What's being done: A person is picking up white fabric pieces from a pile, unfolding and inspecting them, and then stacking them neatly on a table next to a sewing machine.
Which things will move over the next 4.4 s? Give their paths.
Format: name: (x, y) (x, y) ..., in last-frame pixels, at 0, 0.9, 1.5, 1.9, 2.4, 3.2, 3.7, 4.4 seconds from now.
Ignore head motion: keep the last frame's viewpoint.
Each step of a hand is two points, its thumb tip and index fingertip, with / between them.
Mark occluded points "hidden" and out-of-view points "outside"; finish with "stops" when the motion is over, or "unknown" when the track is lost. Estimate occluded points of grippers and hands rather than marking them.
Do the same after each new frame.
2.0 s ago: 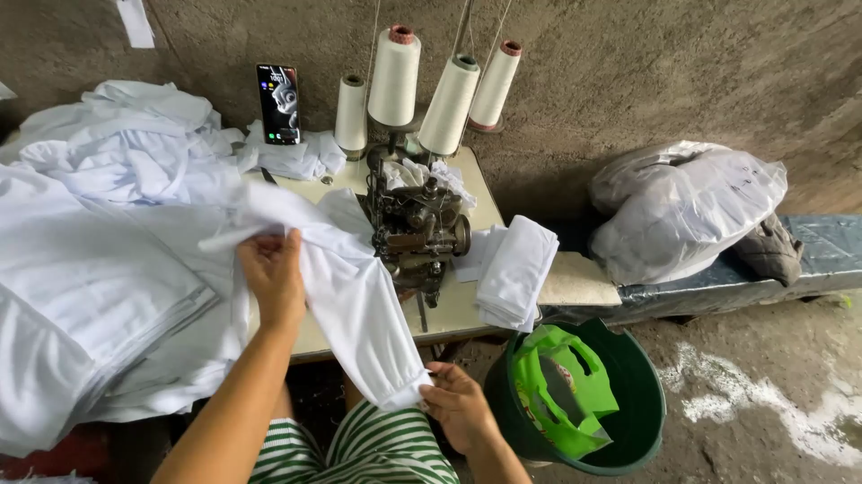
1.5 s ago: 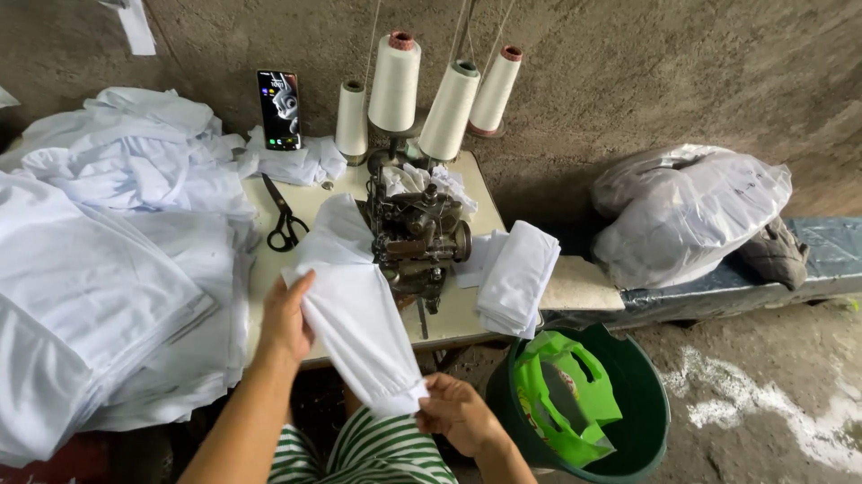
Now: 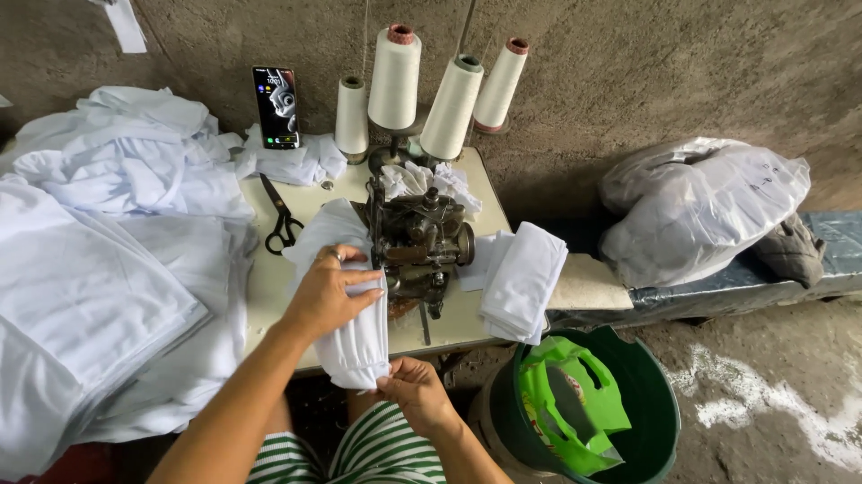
white cuffed fabric sleeve: (339, 296) (341, 263) (320, 226) (270, 250) (367, 387) outside outside outside
left hand: (378, 294)/(380, 274) (350, 203)/(338, 204) (308, 167)/(296, 163) (243, 198)/(233, 193) (357, 425)/(341, 388) unknown
right hand: (379, 380)/(382, 380) (379, 313)/(379, 304) (386, 289)/(375, 274) (399, 294)/(403, 280) (400, 294)/(395, 299) (463, 438)/(456, 449) outside outside

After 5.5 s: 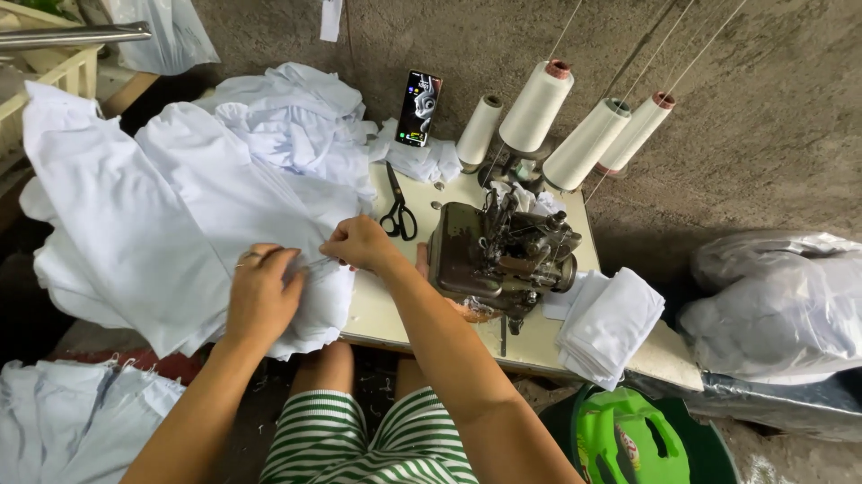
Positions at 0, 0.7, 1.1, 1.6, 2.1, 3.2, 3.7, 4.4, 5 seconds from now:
left hand: (298, 270)/(291, 254) (290, 263)/(289, 261) (294, 244)/(299, 242) (296, 256)/(295, 253) (300, 264)/(299, 261) (301, 251)/(300, 256) (318, 264)/(305, 259) (302, 255)/(304, 257) (301, 257)/(305, 259)
right hand: (328, 252)/(331, 252) (328, 256)/(332, 262) (323, 267)/(328, 260) (329, 265)/(328, 266) (322, 267)/(326, 268) (332, 263)/(341, 264) (328, 254)/(333, 259) (332, 250)/(332, 253) (341, 266)/(331, 262)

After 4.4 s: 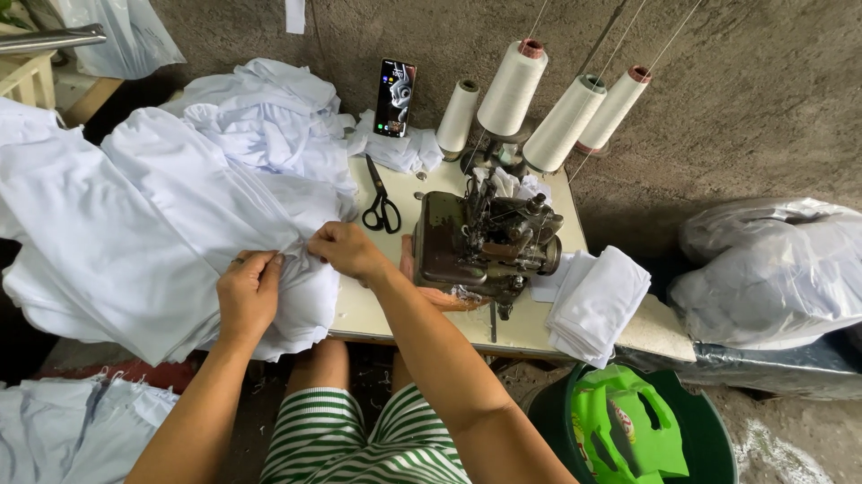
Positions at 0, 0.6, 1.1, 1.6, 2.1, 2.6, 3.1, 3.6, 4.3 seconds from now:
left hand: (279, 255)/(281, 257) (277, 257)/(281, 259) (294, 263)/(279, 247) (286, 258)/(281, 254) (265, 254)/(261, 250) (291, 266)/(277, 249) (281, 268)/(285, 262) (282, 259)/(279, 262) (294, 264)/(291, 248)
right hand: (309, 248)/(310, 250) (320, 263)/(309, 259) (319, 245)/(310, 252) (325, 246)/(307, 244) (320, 250)/(312, 252) (309, 248)/(312, 253) (306, 246)/(306, 255) (312, 263)/(317, 266) (325, 279)/(330, 276)

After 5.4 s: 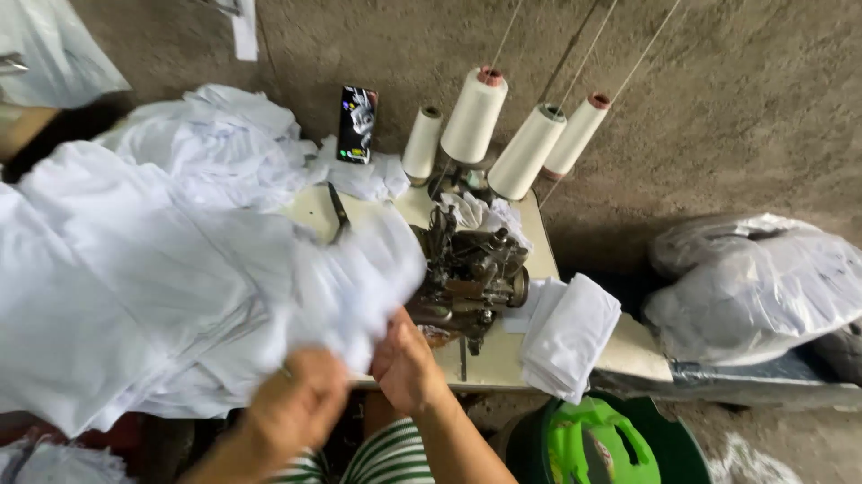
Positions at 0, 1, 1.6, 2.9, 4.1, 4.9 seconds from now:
white cuffed fabric sleeve: (353, 289) (377, 451) (329, 414) (390, 429) (361, 367) (404, 396)
left hand: (334, 363)/(338, 361) (401, 428)/(394, 386) (349, 339)/(328, 326) (453, 349)/(432, 338) (392, 278)/(393, 269) (420, 323)/(438, 296)
right hand: (393, 324)/(365, 294) (429, 447)/(427, 407) (412, 363)/(415, 361) (439, 391)/(449, 369) (401, 424)/(413, 421) (427, 454)/(425, 453)

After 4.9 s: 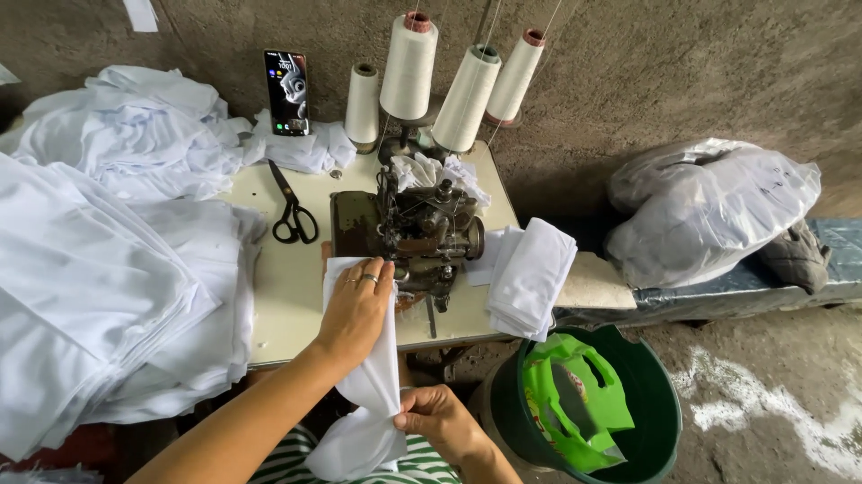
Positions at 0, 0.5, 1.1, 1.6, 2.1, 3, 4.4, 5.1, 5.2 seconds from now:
white cuffed fabric sleeve: (366, 366) (369, 358) (365, 344) (364, 309) (361, 295) (345, 284) (356, 300) stops
left hand: (375, 292)/(390, 262) (388, 284)/(394, 263) (392, 288)/(392, 272) (390, 286)/(386, 268) (391, 285)/(365, 224) (267, 300)/(235, 269) (417, 425)/(417, 410) (428, 436)/(426, 437) (421, 435)/(422, 458)
right hand: (396, 417)/(394, 417) (394, 405)/(394, 405) (388, 361)/(388, 367) (389, 321)/(391, 330) (387, 325)/(388, 329) (428, 388)/(442, 399) (424, 419)/(429, 407) (431, 419)/(432, 414) (438, 413)/(443, 412)

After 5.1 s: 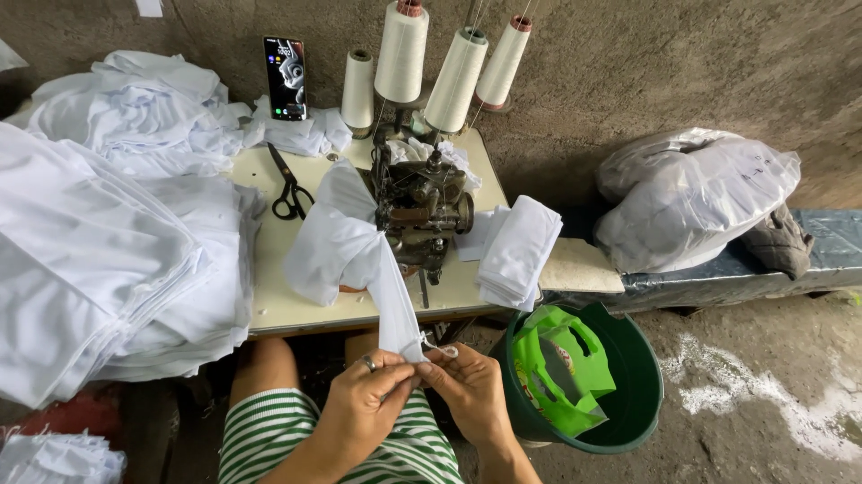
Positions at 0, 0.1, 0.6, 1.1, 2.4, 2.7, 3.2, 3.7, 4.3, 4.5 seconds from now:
white cuffed fabric sleeve: (353, 255) (354, 259) (351, 262) (355, 253) (344, 239) (345, 230) (335, 206) (326, 179) (272, 258) (335, 345)
left hand: (416, 381)/(414, 381) (410, 382)/(411, 404) (327, 213)/(317, 220) (380, 246)/(383, 232) (370, 226)/(362, 214) (352, 176)/(347, 177) (335, 152)/(324, 153) (321, 114)/(308, 107) (260, 233)/(264, 208) (327, 368)/(333, 328)
right hand: (419, 368)/(421, 364) (426, 364)/(430, 363) (419, 367)/(419, 356) (395, 375)/(397, 369) (381, 303)/(394, 304) (380, 286)/(380, 281) (381, 255)/(376, 245) (376, 256)/(373, 238) (373, 263)/(374, 265) (377, 269)/(375, 270)

